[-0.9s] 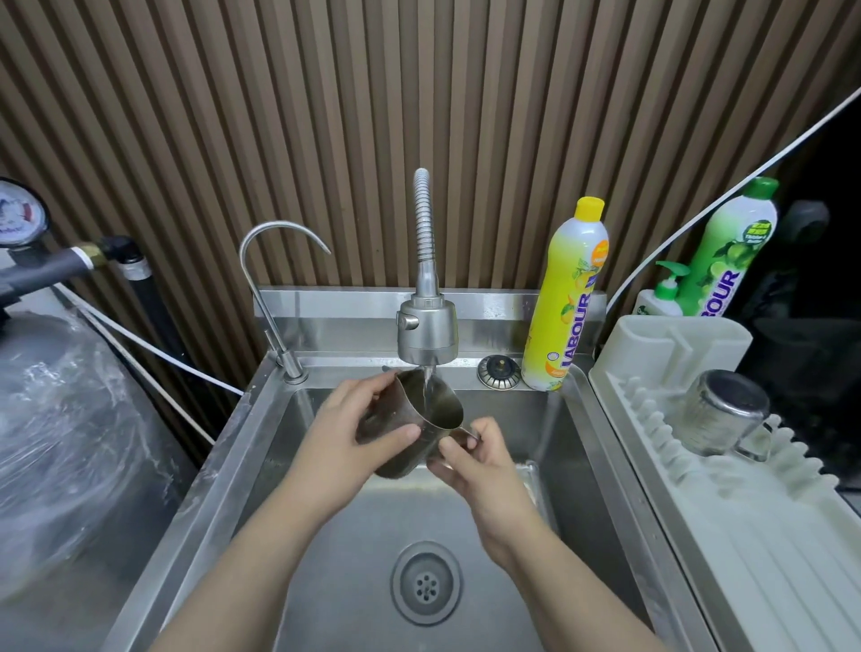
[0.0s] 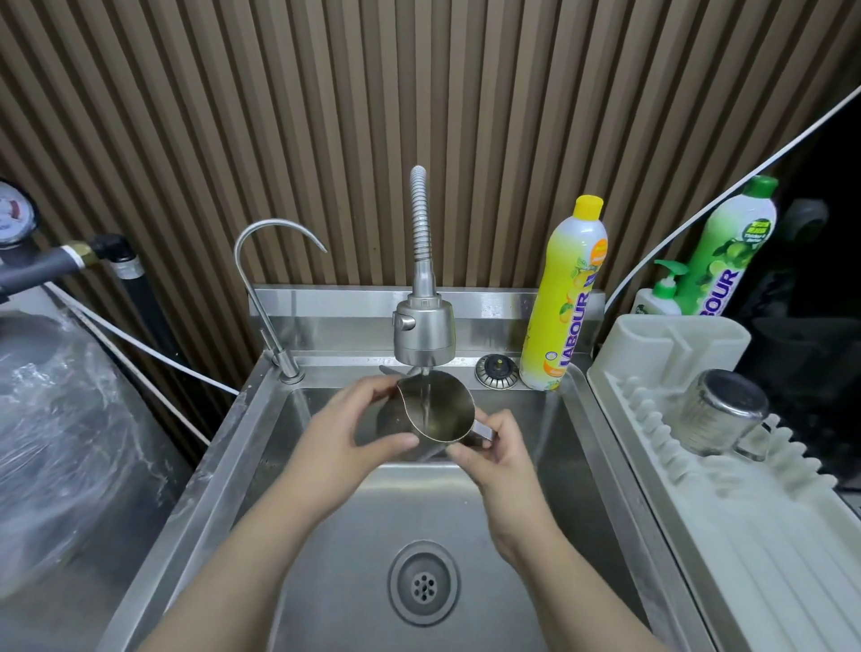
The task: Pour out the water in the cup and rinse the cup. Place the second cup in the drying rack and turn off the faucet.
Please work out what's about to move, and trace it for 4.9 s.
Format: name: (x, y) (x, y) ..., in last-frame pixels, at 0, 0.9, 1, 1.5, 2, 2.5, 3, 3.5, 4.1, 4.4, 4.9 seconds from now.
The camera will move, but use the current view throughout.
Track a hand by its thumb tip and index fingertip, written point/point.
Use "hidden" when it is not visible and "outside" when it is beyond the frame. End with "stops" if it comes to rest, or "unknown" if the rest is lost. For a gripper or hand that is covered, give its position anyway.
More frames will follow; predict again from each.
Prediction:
stainless steel cup with handle: (424, 415) (444, 412) (431, 410) (455, 472) (430, 408) (414, 546) (423, 599) (675, 493) (763, 475) stops
left hand: (421, 443)/(415, 383) (435, 443)/(417, 388) (429, 434)/(419, 372) (439, 458)/(416, 457) (425, 434)/(414, 368) (398, 527)/(395, 506) (426, 624)/(415, 564) (658, 479)/(654, 463) (754, 432)/(750, 441) (720, 432)/(724, 447) (392, 567)/(381, 583)
right hand: (443, 452)/(467, 439) (459, 447)/(471, 420) (447, 448)/(478, 441) (449, 434)/(500, 423) (451, 447)/(479, 440) (430, 519)/(460, 517) (447, 563)/(457, 594) (711, 535)/(726, 470) (833, 470)/(801, 467) (839, 481)/(830, 479) (486, 545)/(485, 551)

